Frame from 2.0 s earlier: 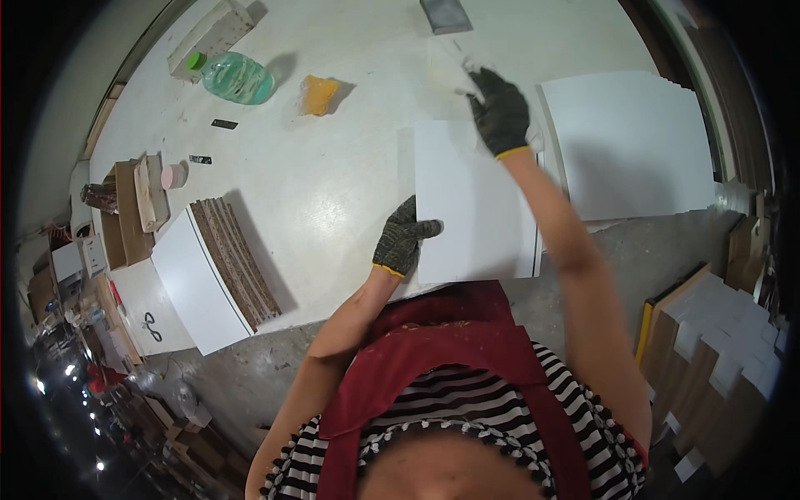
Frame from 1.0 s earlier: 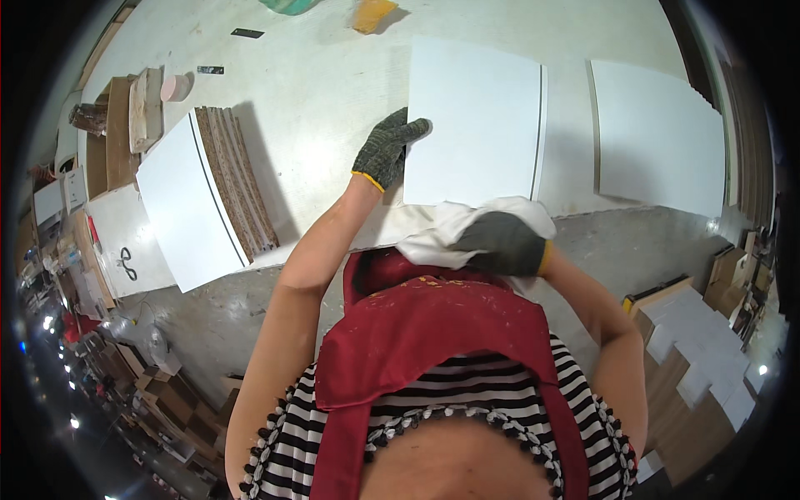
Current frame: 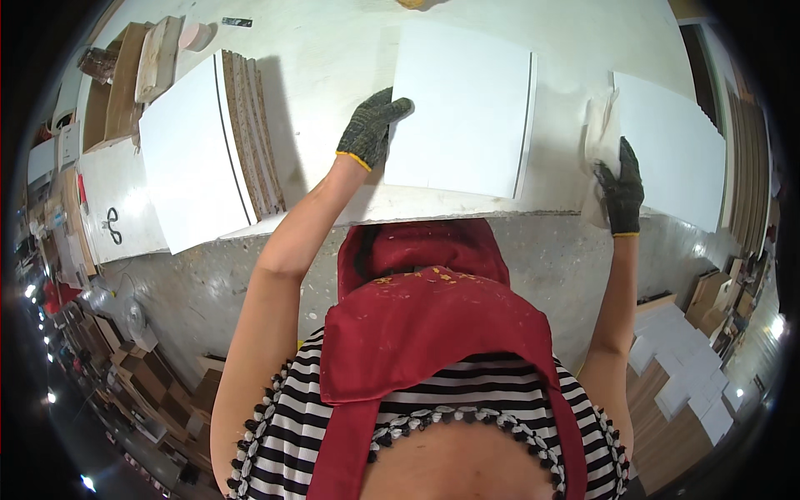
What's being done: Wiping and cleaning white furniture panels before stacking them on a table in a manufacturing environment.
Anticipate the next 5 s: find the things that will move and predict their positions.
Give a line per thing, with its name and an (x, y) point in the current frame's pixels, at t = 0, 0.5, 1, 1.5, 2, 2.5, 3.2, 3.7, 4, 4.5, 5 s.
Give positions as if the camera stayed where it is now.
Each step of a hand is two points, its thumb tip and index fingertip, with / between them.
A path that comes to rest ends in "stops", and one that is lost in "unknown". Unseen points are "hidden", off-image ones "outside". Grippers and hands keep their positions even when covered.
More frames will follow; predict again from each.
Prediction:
white grooved panel: (461, 112) (442, 109) (438, 113) (440, 106) (448, 103) (445, 101) (443, 107) (442, 105) (439, 107) (442, 114) (431, 111)
white cloth: (600, 150) (574, 162) stops
yellow sponge: (415, 4) (415, 4) (431, 13) (401, 206) (404, 220) (398, 216) (541, 48) (521, 41) (498, 32) (515, 41) (514, 39)
left hand: (410, 105)/(414, 95) (396, 114)/(398, 99) (395, 116)/(395, 104) (399, 109)/(403, 102) (405, 108)/(405, 98) (404, 107)/(400, 99) (395, 110)/(388, 102) (395, 110)/(386, 100) (390, 114)/(382, 104) (390, 113)/(380, 104) (377, 115)/(368, 106)
right hand: (605, 157)/(619, 137) (435, 14)/outside (427, 20)/(431, 5) (411, 223)/(397, 183) (407, 226)/(408, 210) (399, 227)/(396, 207) (535, 56)/(543, 35) (528, 51)/(518, 29) (502, 39)/(495, 22) (518, 49)/(508, 28) (522, 47)/(501, 26)

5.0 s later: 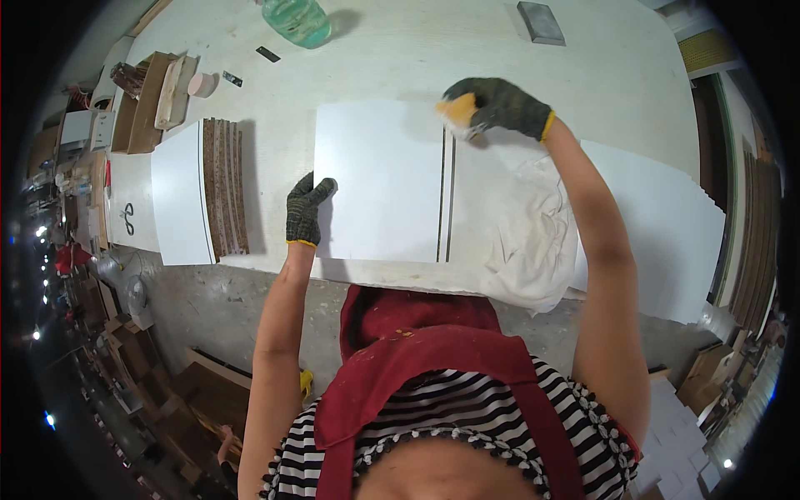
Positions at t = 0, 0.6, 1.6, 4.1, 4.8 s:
white grooved panel: (384, 180) (351, 178) (350, 173) (340, 178) (340, 178)
white grooved panel: (660, 231) (660, 231) (660, 231) (510, 191) (518, 194)
white cloth: (532, 235) (532, 235) (464, 284) (555, 233) (530, 277)
yellow sponge: (458, 112) (505, 74) stops
left hand: (331, 181)/(327, 171) (300, 174)/(298, 165) (326, 213)/(324, 188) (435, 171)/(469, 175) (479, 211)/(484, 192)
right hand: (470, 119)/(450, 97) (522, 225)/(530, 173) (464, 303)/(464, 284) (573, 231)/(579, 210) (546, 295)/(558, 282)

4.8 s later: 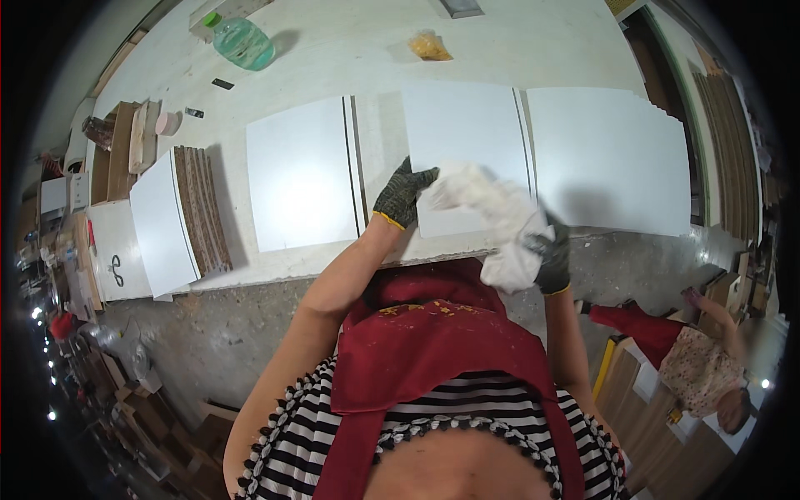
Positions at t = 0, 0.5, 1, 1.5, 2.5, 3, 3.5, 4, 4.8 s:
white grooved panel: (468, 147) (469, 128) (432, 203) (403, 206) (408, 197) (404, 195) (348, 195) (313, 180) (308, 170)
white cloth: (498, 215) (381, 184) (499, 92) (450, 121) (450, 121) (450, 121) (450, 121) (450, 121) (604, 136)
yellow sponge: (429, 47) (429, 47) (429, 47) (423, 48) (328, 62) (340, 69) (428, 43) (386, 34) (386, 34)
left hand: (435, 172)/(436, 155) (446, 220)/(448, 189) (412, 274)/(397, 218) (390, 270)/(377, 220) (395, 265)/(378, 214) (390, 265)/(377, 214) (298, 235)/(294, 204) (265, 203)/(260, 184) (357, 178)/(348, 149)
right hand: (523, 236)/(531, 220) (415, 199)/(391, 170) (522, 79)/(530, 62) (430, 56)/(436, 37) (340, 72)/(334, 43) (352, 82)/(341, 66) (430, 36)/(435, 35) (406, 39)/(422, 25) (615, 122)/(630, 109)

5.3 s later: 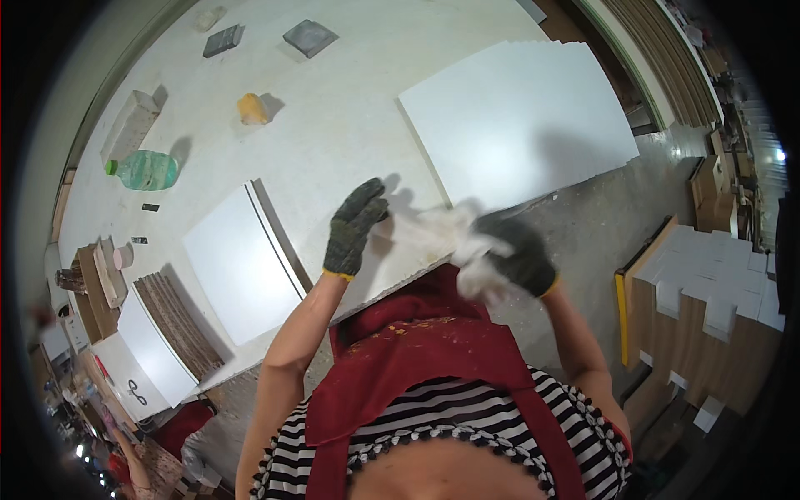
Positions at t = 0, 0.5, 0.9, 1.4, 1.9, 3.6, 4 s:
white grooved panel: (515, 125) (481, 129) (355, 197) (316, 218) (318, 211) (314, 205) (295, 211)
white cloth: (456, 244) (527, 139) (435, 185) (371, 121) (421, 107) stops
yellow sponge: (252, 109) (252, 109) (252, 109) (252, 109) (257, 104) hidden (284, 111)
left hand: (377, 204)/(376, 182) (431, 158)/(431, 160) (368, 209)/(359, 188) (354, 232)/(346, 215) (362, 231)/(355, 218) (311, 269)/(304, 250) (322, 258)/(332, 241)
right hand: (489, 252)/(480, 228) (552, 163)/(557, 137) (487, 190)/(483, 162) (388, 97)/(387, 78) (257, 115)/(262, 83) (441, 157)/(426, 149) (343, 190)/(320, 192)

